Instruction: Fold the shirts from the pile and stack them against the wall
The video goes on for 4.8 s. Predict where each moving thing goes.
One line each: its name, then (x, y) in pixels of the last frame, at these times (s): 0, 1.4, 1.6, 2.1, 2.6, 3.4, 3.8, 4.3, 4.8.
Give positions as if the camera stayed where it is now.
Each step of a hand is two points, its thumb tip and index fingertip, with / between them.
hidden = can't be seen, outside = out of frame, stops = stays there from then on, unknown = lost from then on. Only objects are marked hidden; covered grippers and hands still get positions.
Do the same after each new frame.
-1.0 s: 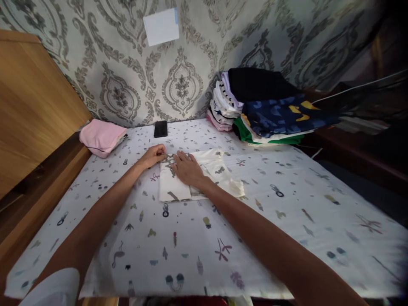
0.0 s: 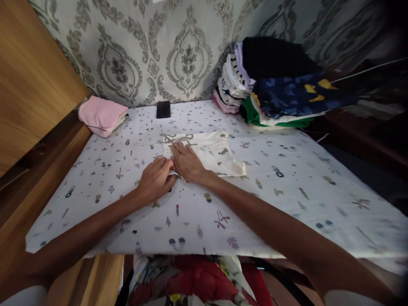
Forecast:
cream shirt with grey lettering: (201, 156) (202, 156) (202, 155) (203, 156) (201, 154) (219, 152) (223, 157) (227, 154) (219, 153)
left hand: (171, 174)/(172, 173) (162, 177)/(159, 181) (161, 177)/(159, 182) (162, 174)/(163, 176) (163, 141)/(162, 142) (201, 123)/(198, 121) (233, 129)/(230, 128) (237, 150)/(235, 142) (227, 160)/(229, 142)
right hand: (172, 156)/(170, 147) (173, 158)/(170, 147) (173, 158)/(171, 147) (173, 158)/(171, 147) (160, 182)/(165, 172) (207, 161)/(210, 162) (240, 165)/(245, 160) (247, 166)/(243, 160) (218, 136)/(213, 138)

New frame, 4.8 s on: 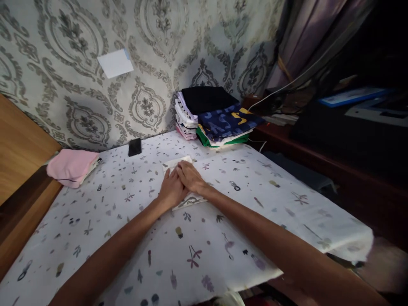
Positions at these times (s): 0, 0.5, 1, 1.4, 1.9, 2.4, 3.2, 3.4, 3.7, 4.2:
cream shirt with grey lettering: (182, 181) (182, 184) (182, 184) (183, 184) (186, 183) (184, 182) (183, 175) (187, 178) (203, 168) (227, 118)
left hand: (190, 186)/(190, 169) (165, 164)/(165, 165) (183, 156)/(179, 160) (186, 155)/(186, 158) (179, 190)/(175, 192) (181, 201)/(181, 196) (177, 173)/(177, 152) (181, 175)/(182, 152) (190, 167)/(187, 151) (176, 173)/(174, 166)
right hand: (177, 167)/(175, 168) (169, 180)/(174, 166) (166, 185)/(170, 171) (166, 186)/(169, 170) (176, 173)/(169, 170) (184, 171)/(175, 165) unknown

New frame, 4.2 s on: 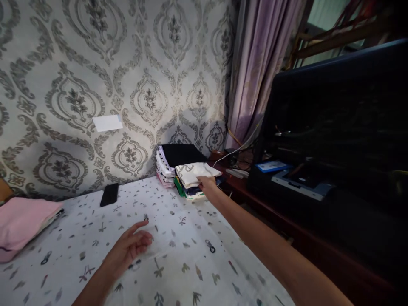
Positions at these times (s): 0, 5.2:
left hand: (148, 232)/(147, 222) (191, 186)/(183, 170)
right hand: (195, 174)/(202, 168) (211, 171)/(215, 169)

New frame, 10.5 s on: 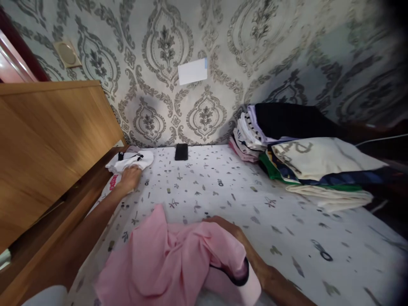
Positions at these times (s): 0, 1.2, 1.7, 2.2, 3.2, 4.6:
pink polo shirt: (178, 259) (207, 237) (212, 238) (201, 196) (202, 251) (197, 235)
left hand: (140, 175)/(143, 175) (154, 229)/(148, 227) (163, 230)/(170, 229) (152, 191)/(148, 192) (129, 255)/(129, 249) (157, 174)/(156, 176)
right hand: (212, 228)/(203, 224) (263, 217)/(264, 215) (243, 218)/(232, 220) (249, 196)/(249, 185) outside (242, 177)/(241, 178)

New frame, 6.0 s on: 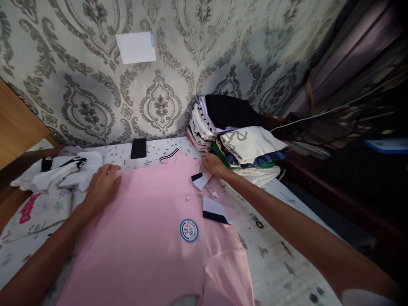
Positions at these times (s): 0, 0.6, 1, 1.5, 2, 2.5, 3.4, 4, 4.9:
pink polo shirt: (159, 229) (165, 232) (161, 228) (159, 233) (153, 243) (153, 243) (160, 235) (147, 246) (152, 239)
left hand: (121, 176)/(123, 171) (149, 191)/(151, 181) (96, 196)/(99, 189) (87, 216)/(83, 220) (99, 226)/(100, 214) (88, 262)/(90, 260) outside outside outside/(248, 292)
right hand: (201, 160)/(198, 159) (208, 169)/(207, 170) (211, 184)/(211, 175) (221, 208)/(222, 196) (231, 242)/(227, 221) (240, 233)/(233, 227) (230, 195)/(224, 184) (231, 217)/(233, 219) (234, 235)/(226, 223)

